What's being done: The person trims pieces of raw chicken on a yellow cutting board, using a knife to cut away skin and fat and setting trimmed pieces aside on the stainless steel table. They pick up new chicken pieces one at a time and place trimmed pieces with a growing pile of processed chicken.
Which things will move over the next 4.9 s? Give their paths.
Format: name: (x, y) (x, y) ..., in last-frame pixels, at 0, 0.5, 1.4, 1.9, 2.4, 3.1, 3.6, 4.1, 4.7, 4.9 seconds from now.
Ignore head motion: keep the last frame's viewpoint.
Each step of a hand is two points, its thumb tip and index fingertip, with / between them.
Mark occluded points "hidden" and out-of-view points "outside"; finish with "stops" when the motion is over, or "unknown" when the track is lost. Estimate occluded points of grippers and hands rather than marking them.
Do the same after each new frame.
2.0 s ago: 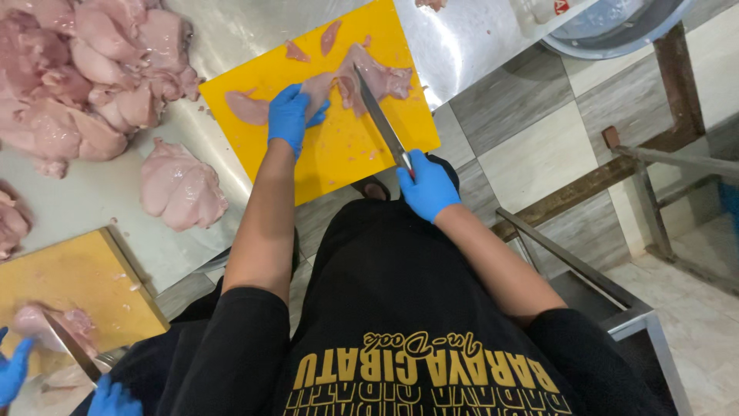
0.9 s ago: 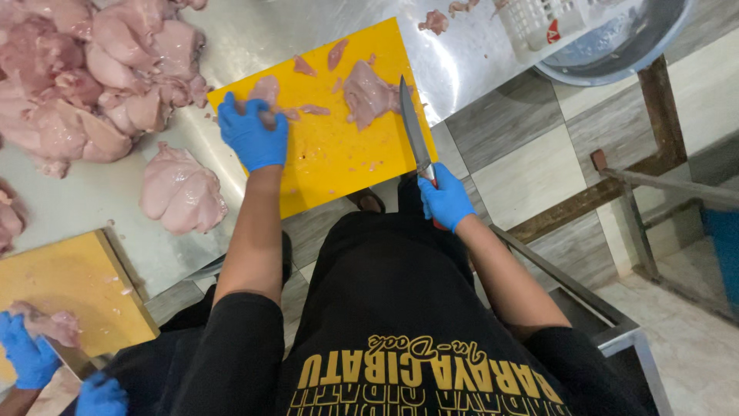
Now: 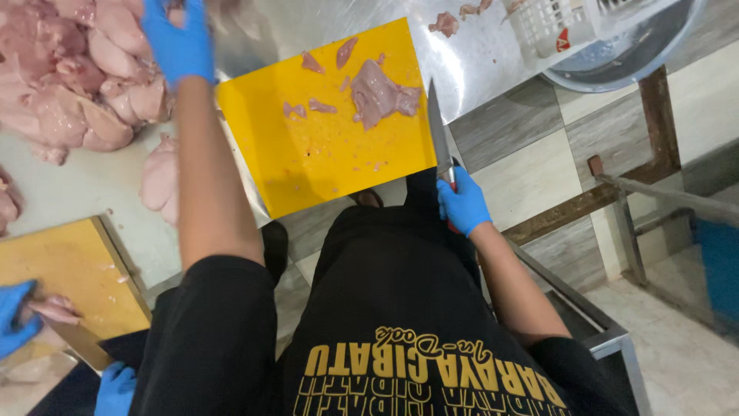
red-handled knife: (441, 148) (475, 133) (493, 126) (453, 121) (463, 144) (404, 133) (427, 134) (451, 136) (419, 134) (417, 126)
ragged raw chicken piece: (381, 95) (381, 95) (381, 95) (389, 88) (398, 83) (374, 92) (387, 99) (401, 83) (365, 97) (374, 91)
small chicken trimmings: (329, 60) (344, 49) hidden hidden hidden hidden hidden hidden hidden hidden
left hand: (208, 2)/outside (350, 57)/(326, 25) unknown
right hand: (439, 185)/(442, 184) (475, 164)/(477, 167) (491, 159)/(494, 159) (452, 161)/(457, 163) (453, 180)/(456, 183) (413, 174)/(417, 172) (425, 168)/(425, 169) (445, 167)/(445, 169) (428, 172)/(434, 166) (426, 169)/(432, 160)

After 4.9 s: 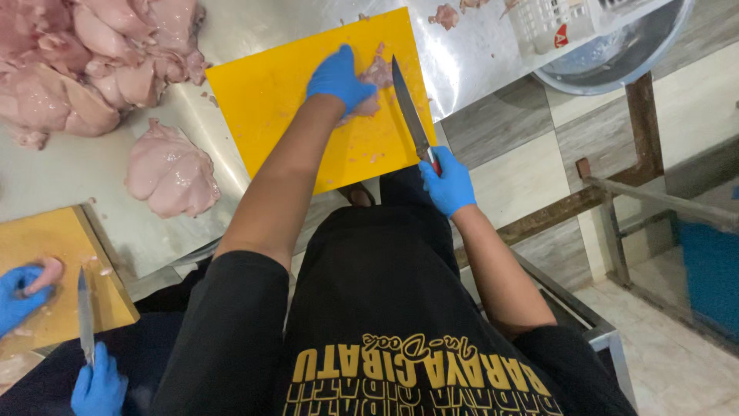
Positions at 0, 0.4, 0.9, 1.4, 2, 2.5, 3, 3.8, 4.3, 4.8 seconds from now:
red-handled knife: (413, 121) (430, 137) (432, 123) (386, 124) (378, 110) (385, 116) (380, 91) (366, 77) (412, 185) (418, 185)
ragged raw chicken piece: (371, 84) (385, 106) (374, 84) (381, 83) (388, 80) (388, 85) (394, 85) (388, 84) stops
raw chicken slice: hidden hidden hidden hidden hidden hidden hidden hidden (356, 109) outside
left hand: (367, 96)/(349, 71) (394, 93)/(390, 96) (335, 76)/(333, 77) (353, 76)/(344, 76) (361, 72)/(352, 72) (361, 73)/(354, 74) (369, 80)/(362, 77) (360, 82)/(355, 76) (358, 105)/(349, 97) outside
right hand: (422, 165)/(428, 156) (433, 176)/(437, 168) (431, 164)/(433, 159) (392, 168)/(399, 167) (379, 151)/(391, 144) (389, 161)/(400, 152) (386, 136)/(398, 129) (373, 127)/(384, 115) (425, 214)/(432, 205) (436, 214)/(439, 203)

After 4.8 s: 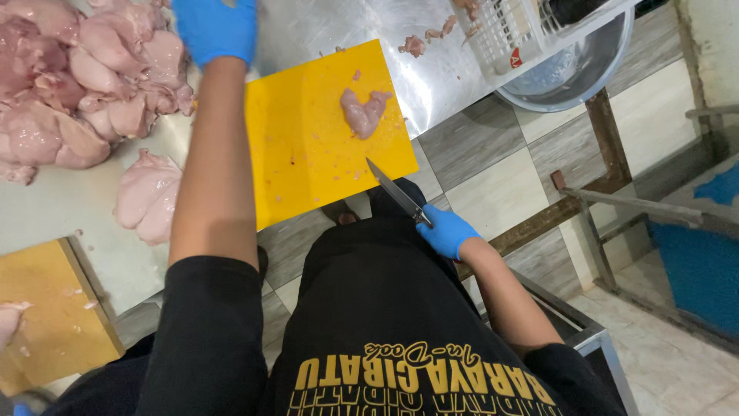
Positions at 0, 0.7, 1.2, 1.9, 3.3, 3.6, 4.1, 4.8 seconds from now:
red-handled knife: (401, 199) (437, 130) (429, 111) (412, 75) (386, 108) (453, 74) (391, 112) (370, 115)
ragged raw chicken piece: (364, 112) (368, 109) (366, 109) (383, 107) (378, 117) (364, 83) (350, 91) (350, 91)
left hand: outside (365, 124)/(360, 113) (349, 107)/(340, 105) (378, 106)/(368, 115) (370, 113)/(372, 110) (350, 95)/(346, 86) (321, 132)/(311, 134) (302, 114)/(297, 115)
right hand: (420, 225)/(422, 215) (455, 165)/(459, 160) (450, 144)/(456, 141) (401, 122)/(397, 103) (403, 129)/(401, 115) (438, 112)/(443, 107) (420, 143)/(421, 130) (405, 139)/(400, 127)

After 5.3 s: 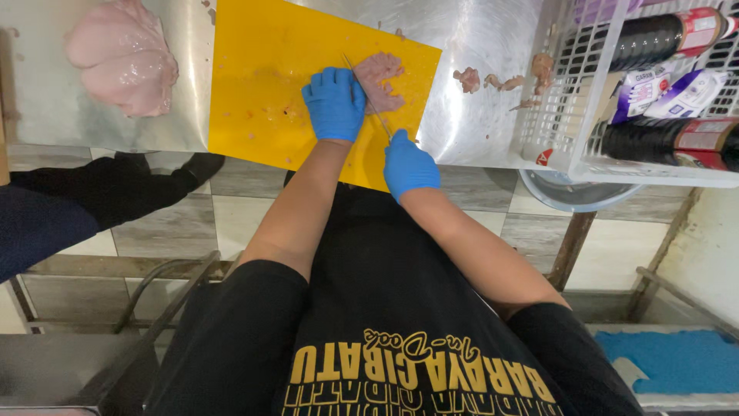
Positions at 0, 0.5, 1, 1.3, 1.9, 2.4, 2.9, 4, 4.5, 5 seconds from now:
red-handled knife: (374, 106) (378, 114) (423, 189) (425, 185) (430, 181) (429, 188) (405, 142) (358, 95) stops
ragged raw chicken piece: (378, 82) (381, 84) (378, 81) (378, 81) (382, 71) outside outside stops
small raw chicken strip: hidden hidden (343, 112) outside hidden hidden hidden hidden hidden hidden
left hand: (355, 85)/(348, 81) (357, 84)/(348, 81) (352, 108)/(333, 99) (340, 16)/outside (378, 51)/(375, 49) outside (302, 102)/(270, 60) (321, 111)/(287, 70) (323, 107)/(287, 66) (249, 76)/(208, 68)
right hand: (389, 151)/(400, 145) (393, 156)/(401, 150) (435, 217)/(446, 214) (437, 215)/(446, 212) (440, 212)/(448, 212) (437, 217)/(445, 216) (423, 182)/(426, 158) (433, 386)/(391, 324) (516, 314)/(500, 260) (446, 156)/(450, 90)

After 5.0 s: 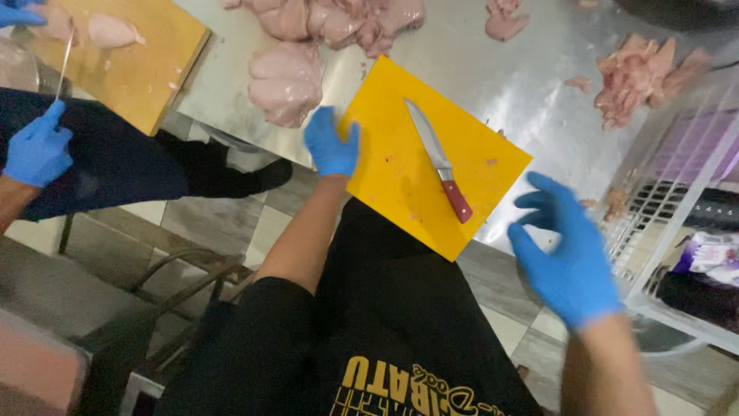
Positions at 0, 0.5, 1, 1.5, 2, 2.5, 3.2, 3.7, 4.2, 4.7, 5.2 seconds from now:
red-handled knife: (439, 159) (426, 138) hidden hidden hidden (426, 181) (407, 148) (430, 194) (422, 193) (421, 188) (417, 166)
large raw chicken breast: (285, 83) (281, 67) (338, 114) (397, 164) (411, 162) (421, 165) (427, 162) (428, 175) (425, 177) (425, 177) (425, 167)
left hand: (351, 119)/(323, 103) (278, 65)/(260, 75) (392, 140)/(391, 114) (371, 159)/(366, 135) (401, 157)/(405, 137) (399, 147)/(379, 127) (409, 151)/(393, 142) (408, 148)/(395, 136) (475, 83)/(473, 48) (457, 140)/(457, 95) (411, 160)/(398, 145)
right hand: (506, 236)/(526, 184) (441, 170)/(448, 164) unknown

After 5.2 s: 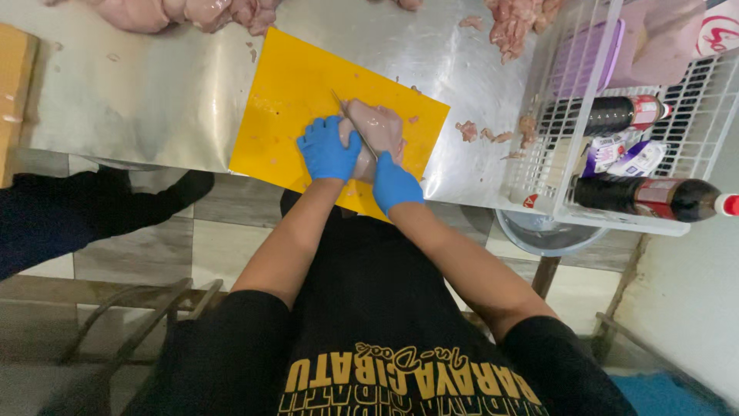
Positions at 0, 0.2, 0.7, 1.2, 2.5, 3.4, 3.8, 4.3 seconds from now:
red-handled knife: (363, 139) (371, 150) (423, 208) (374, 165) (445, 132) (443, 109) stops
large raw chicken breast: (369, 138) (370, 140) (368, 145) (364, 143) (366, 159) (400, 151) (403, 155) (404, 157)
left hand: (356, 135)/(339, 123) (353, 132)/(336, 121) (356, 145)/(335, 139) (350, 138)/(331, 127) (382, 150)/(371, 128) (397, 152)/(391, 141) (401, 153)/(394, 147) (402, 157)/(398, 152)
right hand: (380, 171)/(384, 166) (391, 185)/(395, 178) (438, 236)/(446, 231) (391, 196)/(398, 190) (443, 168)/(453, 168) (404, 144)/(406, 150) (409, 149)/(417, 149) (411, 158)/(417, 153)

